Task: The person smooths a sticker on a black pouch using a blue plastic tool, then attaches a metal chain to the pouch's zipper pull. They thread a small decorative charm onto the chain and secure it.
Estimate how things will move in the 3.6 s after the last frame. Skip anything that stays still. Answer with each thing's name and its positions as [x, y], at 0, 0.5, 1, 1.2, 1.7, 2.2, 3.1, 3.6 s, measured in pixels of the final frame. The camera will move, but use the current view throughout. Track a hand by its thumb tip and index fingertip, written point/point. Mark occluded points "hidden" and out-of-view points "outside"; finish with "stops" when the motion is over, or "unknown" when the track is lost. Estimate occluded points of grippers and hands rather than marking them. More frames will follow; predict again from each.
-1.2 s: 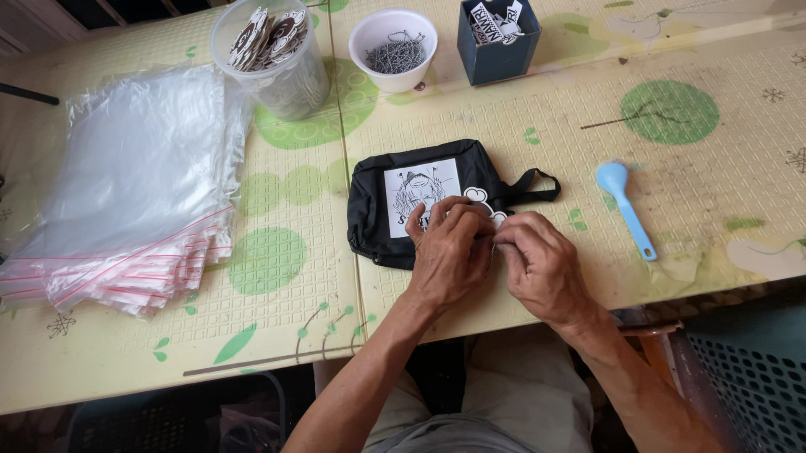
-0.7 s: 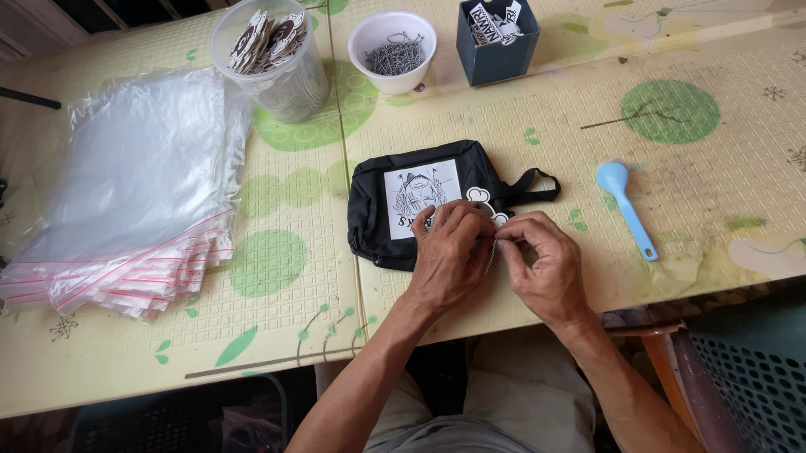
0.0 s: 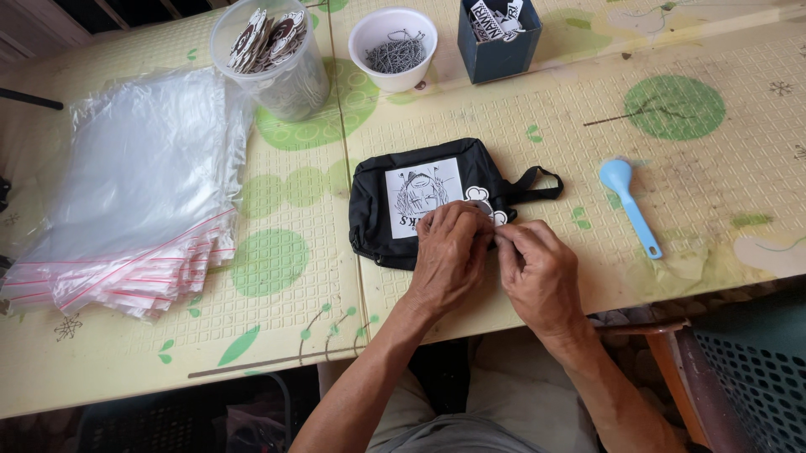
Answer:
left hand: [488, 236]/[487, 235] [487, 237]/[486, 237] [482, 241]/[480, 232] [481, 243]/[480, 238] [482, 243]/[481, 238] [476, 243]/[470, 228] [481, 236]/[468, 219] [458, 223]/[454, 212]

